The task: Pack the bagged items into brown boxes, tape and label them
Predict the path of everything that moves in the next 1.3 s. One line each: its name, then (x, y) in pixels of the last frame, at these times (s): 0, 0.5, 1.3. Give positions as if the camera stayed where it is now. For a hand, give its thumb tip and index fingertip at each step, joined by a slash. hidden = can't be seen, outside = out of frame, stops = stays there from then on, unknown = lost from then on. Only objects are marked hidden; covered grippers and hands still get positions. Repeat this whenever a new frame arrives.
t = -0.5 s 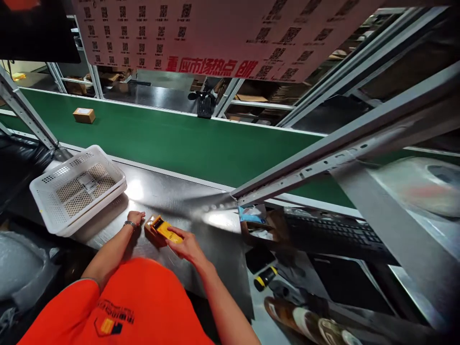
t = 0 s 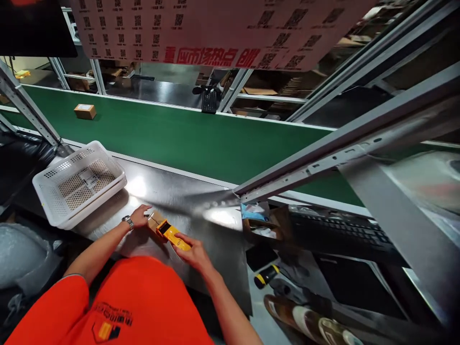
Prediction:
small brown cardboard box: (156, 225) (165, 235) (159, 226)
yellow tape dispenser: (170, 234) (186, 248) (201, 239)
left hand: (149, 220)/(152, 208) (152, 235)/(163, 226) (162, 227)/(155, 221)
right hand: (173, 246)/(172, 236) (192, 261)/(186, 248) (195, 250)/(200, 236)

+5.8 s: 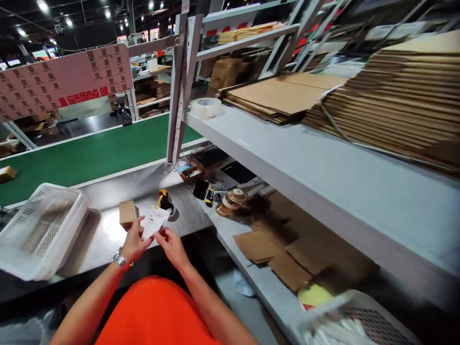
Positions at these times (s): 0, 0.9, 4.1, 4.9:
small brown cardboard box: (128, 214) (128, 214) (128, 214) (130, 224)
white shipping label: (155, 222) (185, 248) hidden (129, 220)
right hand: (154, 233)/(154, 235) (208, 271)/(197, 271) unknown

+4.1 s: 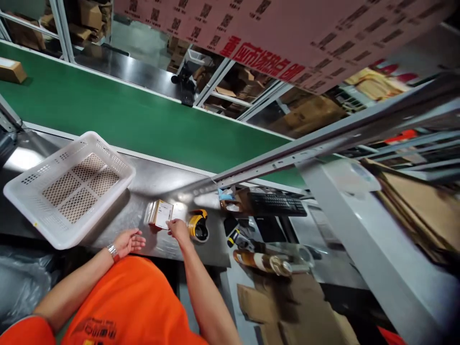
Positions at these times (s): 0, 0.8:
left hand: (137, 230)/(140, 234) (134, 233)/(130, 238)

